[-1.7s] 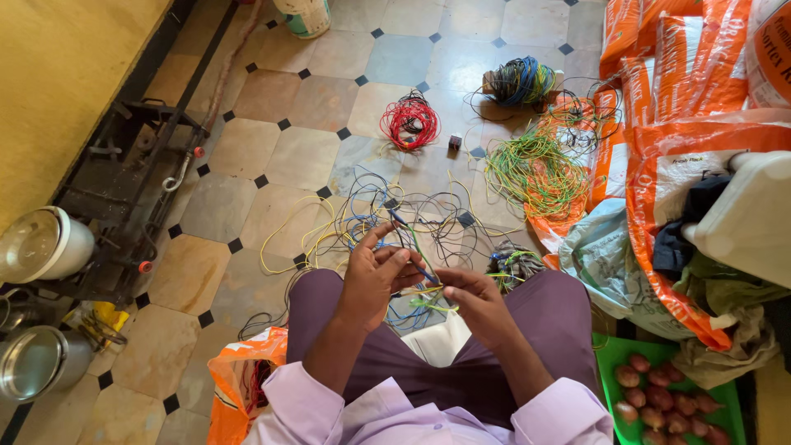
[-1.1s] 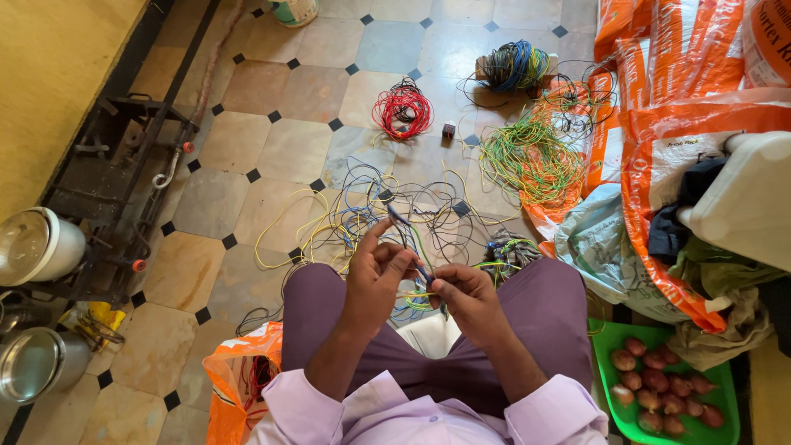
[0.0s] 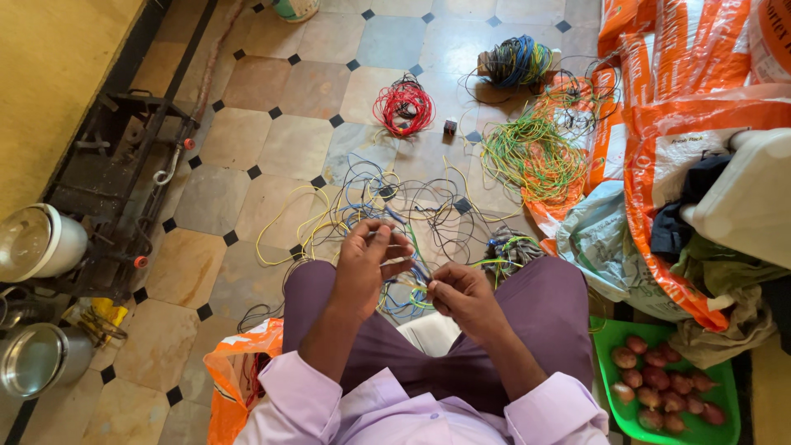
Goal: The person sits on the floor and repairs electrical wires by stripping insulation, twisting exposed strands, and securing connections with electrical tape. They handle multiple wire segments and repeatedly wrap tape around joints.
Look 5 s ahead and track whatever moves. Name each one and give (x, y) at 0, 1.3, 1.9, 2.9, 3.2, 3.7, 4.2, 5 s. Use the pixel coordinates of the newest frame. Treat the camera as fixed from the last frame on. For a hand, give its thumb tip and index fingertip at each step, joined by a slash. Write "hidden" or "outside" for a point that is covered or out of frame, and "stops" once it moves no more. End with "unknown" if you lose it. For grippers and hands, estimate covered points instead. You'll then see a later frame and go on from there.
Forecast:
bundle of blue, green, yellow and black wires: (417, 266) (420, 267) (423, 271) (417, 274) (417, 275) (424, 277) (425, 271) (430, 282)
left hand: (385, 231)/(391, 231) (419, 263)/(419, 259) (425, 269)/(428, 266) (412, 269)/(413, 265) (415, 273)/(415, 266) (424, 286)/(427, 278) (422, 294)/(430, 288) (432, 290)/(435, 259)

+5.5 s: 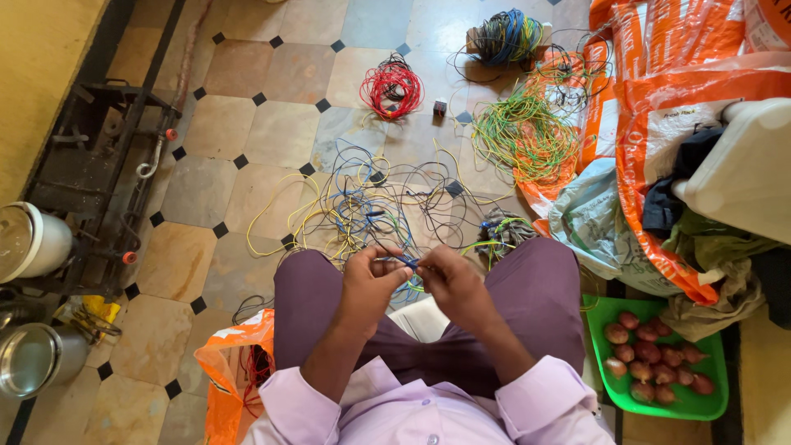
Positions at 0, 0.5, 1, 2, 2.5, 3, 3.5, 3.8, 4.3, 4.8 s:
bundle of blue, green, yellow and black wires: (407, 261) (404, 262) (403, 264) (397, 277) (399, 268) (402, 265) (404, 269) (406, 273) (395, 276) (394, 269)
left hand: (409, 271)/(402, 253) (393, 268)/(383, 264) (377, 276)/(390, 257) (390, 273)/(387, 277) (384, 288)/(382, 283) (403, 273)/(402, 258) (404, 274)/(402, 277) (399, 280)/(397, 284) (373, 289)/(374, 298) (317, 236)/(304, 230)
right hand: (422, 272)/(424, 270) (419, 276)/(411, 267) (412, 275)/(415, 274) (416, 286)/(405, 279) (414, 275)/(412, 271) (413, 281)/(412, 276) (421, 271)/(416, 264) (422, 272)/(412, 265) (416, 278)/(406, 269) (414, 279)/(410, 274)

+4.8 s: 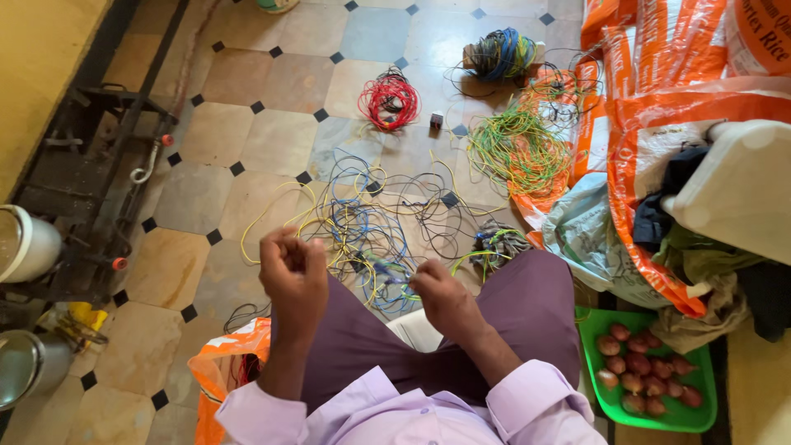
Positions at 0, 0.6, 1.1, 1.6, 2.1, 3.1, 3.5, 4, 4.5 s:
bundle of blue, green, yellow and black wires: (395, 277) (409, 274) (410, 280) (410, 273) (402, 277) (399, 274) (421, 245) (426, 245) (428, 251)
left hand: (321, 243)/(308, 237) (394, 284)/(399, 253) (404, 285)/(421, 270) (409, 275)/(410, 269) (401, 289)/(396, 285) (382, 262)/(381, 272) (387, 240)/(388, 239) (421, 261)/(425, 229) (423, 256)/(417, 253)
right hand: (415, 287)/(411, 282) (418, 294)/(419, 295) (424, 304)/(417, 301) (418, 278)/(422, 281) (411, 279)/(419, 279) (411, 280)/(421, 281) (436, 254)/(439, 262) (435, 261)/(440, 272) (436, 256)/(444, 264)

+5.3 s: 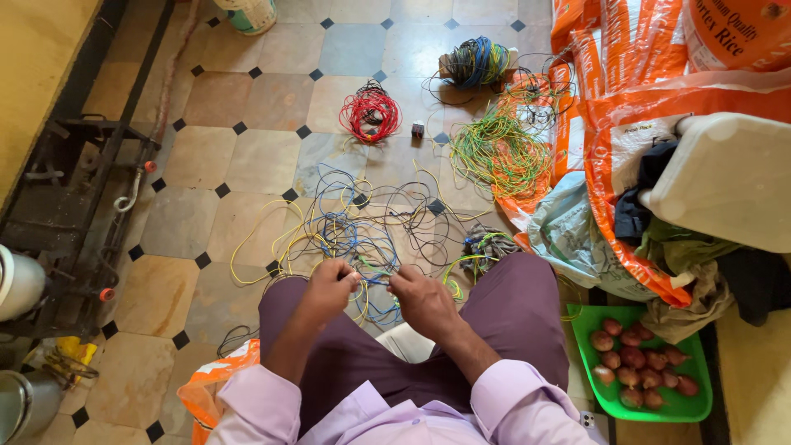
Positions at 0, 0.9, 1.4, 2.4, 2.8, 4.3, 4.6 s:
bundle of blue, green, yellow and black wires: (376, 281) (384, 271) (394, 268) (398, 273) stops
left hand: (361, 275)/(358, 279) (308, 252)/(323, 246) (383, 284)/(385, 268) (394, 282)/(389, 277) (383, 282)/(384, 281) (392, 303)/(389, 283) (386, 294)/(388, 265)
right hand: (390, 289)/(395, 288) (401, 281)/(407, 290) (411, 273)/(415, 284) (405, 276)/(416, 282) (401, 286)/(409, 287) stops

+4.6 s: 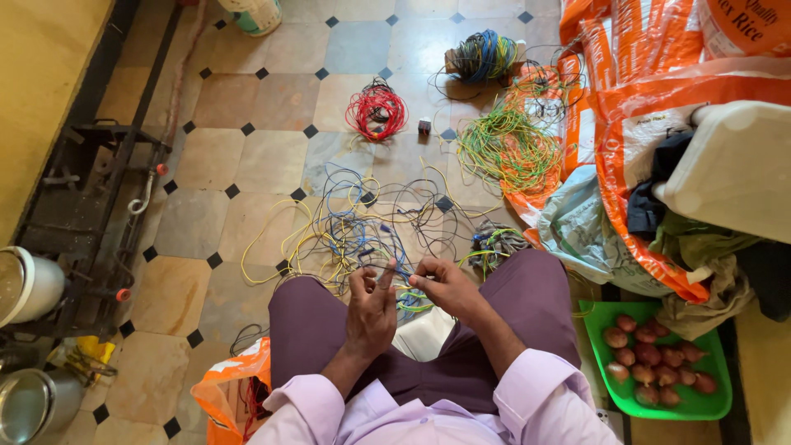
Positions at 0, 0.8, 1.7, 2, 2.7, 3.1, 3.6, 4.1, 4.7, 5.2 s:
bundle of blue, green, yellow and black wires: (403, 273) (406, 275) (391, 282) (383, 287) (379, 282) (376, 277) (397, 272) (399, 267) (418, 261) (404, 269)
left hand: (393, 290)/(395, 260) (401, 277)/(403, 267) (365, 287)/(364, 290) (362, 282)/(356, 285) (339, 268)/(338, 271) (328, 258)/(328, 262) (285, 226)/(289, 212) (379, 254)/(376, 247) (392, 275)/(391, 269) (396, 253)/(398, 251)
right hand: (410, 279)/(417, 287) (413, 284)/(424, 287) (402, 283)/(414, 285) (402, 294)/(413, 293) (399, 298)/(414, 294) (401, 297)/(420, 296) (419, 279)/(417, 291) (423, 283)/(419, 282) (443, 253)/(439, 226) (418, 269)/(413, 260)

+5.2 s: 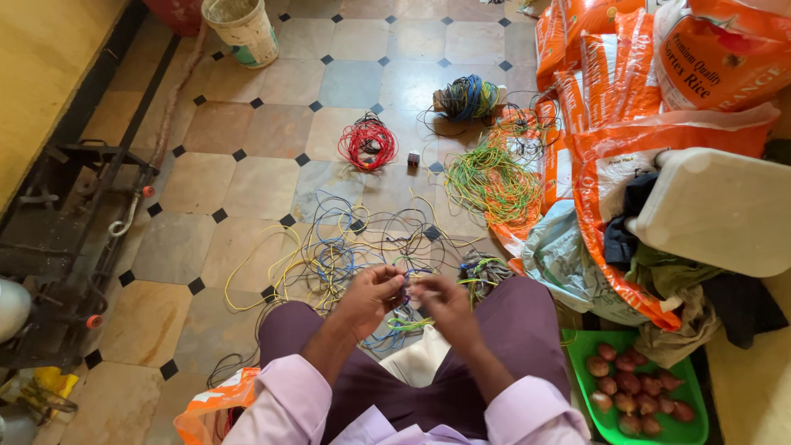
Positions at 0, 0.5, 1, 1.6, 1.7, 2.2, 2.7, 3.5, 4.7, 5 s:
bundle of blue, green, yellow and black wires: (408, 293) (415, 287) (417, 288) (410, 296) (411, 294) (406, 282) (413, 279) (400, 288) (398, 284) (384, 286)
left hand: (401, 277)/(402, 275) (397, 279)/(397, 283) (384, 295)/(379, 295) (408, 304)/(396, 280) (407, 305)/(396, 271) (397, 273)/(395, 271) (409, 298)/(419, 290) (381, 268)/(380, 290) (380, 305)/(374, 325) (367, 282)/(373, 292)
right hand: (421, 293)/(415, 284) (435, 283)/(431, 288) (457, 266)/(457, 272) (474, 267)/(460, 244) (468, 263)/(455, 229) (432, 295)/(424, 289) (412, 303)/(415, 302) (432, 302)/(418, 309) (420, 235)/(425, 234) (468, 233)/(469, 232)

